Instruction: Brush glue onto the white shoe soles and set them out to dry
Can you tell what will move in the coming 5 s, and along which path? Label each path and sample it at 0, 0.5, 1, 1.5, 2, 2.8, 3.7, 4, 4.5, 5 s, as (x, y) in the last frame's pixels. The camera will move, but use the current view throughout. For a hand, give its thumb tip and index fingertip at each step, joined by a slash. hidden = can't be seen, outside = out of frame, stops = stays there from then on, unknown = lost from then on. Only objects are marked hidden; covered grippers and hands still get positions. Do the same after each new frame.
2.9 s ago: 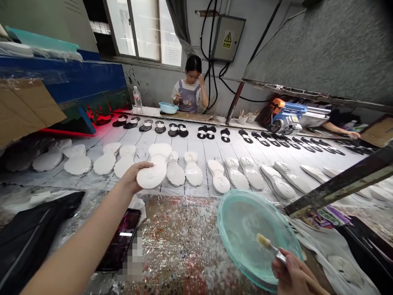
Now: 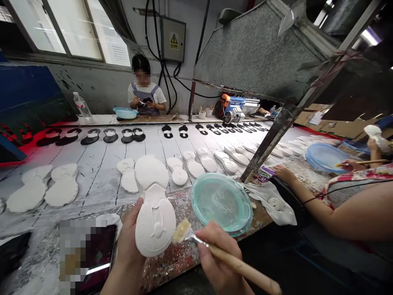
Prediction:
wooden-handled glue brush: (224, 257) (173, 265) (194, 256) (210, 251) (221, 240) (222, 253) (224, 203) (228, 201) (203, 244) (211, 249)
white shoe sole: (154, 208) (150, 209) (145, 209) (153, 214) (161, 220) (166, 220) (149, 242) (159, 242) (164, 222) (167, 225)
right hand: (198, 244)/(192, 239) (163, 277)/(156, 264) unknown

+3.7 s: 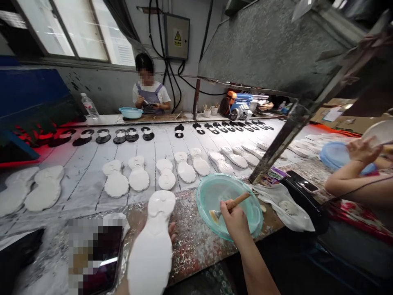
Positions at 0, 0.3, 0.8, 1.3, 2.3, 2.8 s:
wooden-handled glue brush: (231, 206) (235, 204) (209, 251) (217, 258) (185, 292) (217, 245)
white shoe sole: (154, 244) (163, 244) (168, 224) (172, 227) (158, 220) (166, 227)
left hand: (153, 216)/(167, 215) (157, 217)/(173, 215) (158, 214)/(169, 205) (162, 209)/(177, 205) (154, 195)/(173, 200) (163, 197)/(178, 198)
right hand: (220, 202)/(221, 210) (221, 202)/(226, 213) (193, 240)/(190, 246) (188, 248)/(183, 252) (181, 291)/(173, 285) (197, 242)/(195, 245)

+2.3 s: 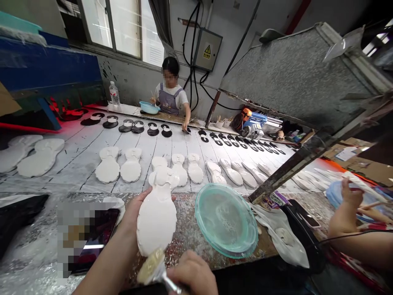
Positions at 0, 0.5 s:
wooden-handled glue brush: (175, 287) (212, 251)
white shoe sole: (158, 213) (165, 221)
left hand: (159, 188)/(175, 197) (169, 192)/(181, 197)
right hand: (172, 284)/(165, 278) (193, 243)/(189, 247)

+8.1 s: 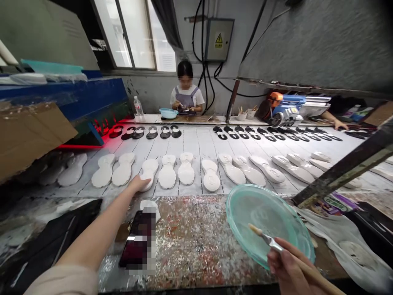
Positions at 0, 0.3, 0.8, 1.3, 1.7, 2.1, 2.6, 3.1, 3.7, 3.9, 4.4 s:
wooden-handled glue brush: (295, 262) (302, 251) (308, 248) (302, 249) (295, 241) (277, 231) (263, 228) (285, 235) (262, 233) (270, 247) (268, 252)
white shoe sole: (147, 174) (145, 171) (197, 217) (209, 216) (209, 213) (204, 212) (206, 214) (204, 209) (208, 209) (204, 207) (195, 201)
left hand: (144, 172)/(144, 175) (144, 170)/(148, 169) (188, 205)/(206, 206) (202, 204)/(217, 207) (203, 201)/(214, 205) (200, 201)/(210, 206) (200, 203)/(209, 208) (198, 199)/(207, 202) (201, 200)/(208, 203) (196, 198)/(206, 198) (190, 193)/(200, 192)
right hand: (278, 252)/(272, 242) (284, 241)/(285, 238) (286, 231)/(289, 231) (278, 232)/(281, 231) (269, 228)/(271, 238) (259, 222)/(260, 234) (252, 222)/(256, 238) (267, 227)/(261, 235) (239, 227)/(235, 223) (242, 234)/(237, 229) (238, 241)/(232, 237)

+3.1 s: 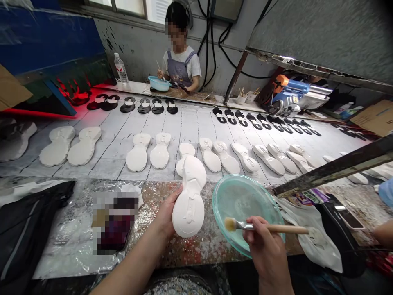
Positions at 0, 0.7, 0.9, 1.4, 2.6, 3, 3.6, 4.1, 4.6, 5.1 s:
wooden-handled glue brush: (265, 227) (246, 228) (251, 242) (250, 249) (194, 278) (226, 268) (247, 262) (284, 231) (249, 214) (232, 256)
white shoe sole: (190, 198) (194, 200) (190, 197) (182, 191) (172, 184) (177, 190) (191, 203) (176, 182) (182, 189) (190, 197)
left hand: (185, 188)/(194, 191) (188, 190)/(196, 193) (183, 187)/(193, 188) (177, 182)/(187, 182) (163, 177)/(174, 175) (174, 180)/(184, 181) (192, 192)/(191, 197) (169, 173)/(179, 170) unknown
right hand: (251, 220)/(242, 224) (224, 220)/(221, 216) (226, 227)/(221, 222) (221, 235)/(216, 232) (196, 283)/(187, 262) (215, 259)/(207, 250) (218, 231)/(213, 226) (264, 213)/(252, 217) (235, 207)/(236, 220) (215, 226)/(206, 228)

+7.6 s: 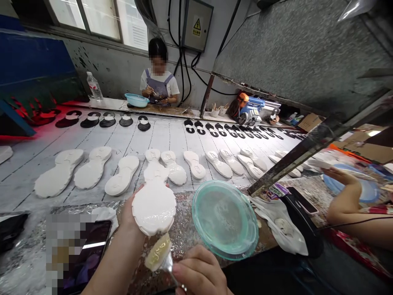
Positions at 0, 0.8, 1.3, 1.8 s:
wooden-handled glue brush: (175, 277) (218, 255) (221, 245) (224, 239)
white shoe sole: (155, 199) (153, 221) (157, 225) (169, 226)
left hand: (150, 187)/(167, 185) (163, 187)/(181, 196) (171, 189)/(186, 209) (178, 192)/(178, 184)
right hand: (181, 283)/(174, 265) (213, 258)/(200, 252) (217, 245)/(205, 241) (212, 234)/(201, 227)

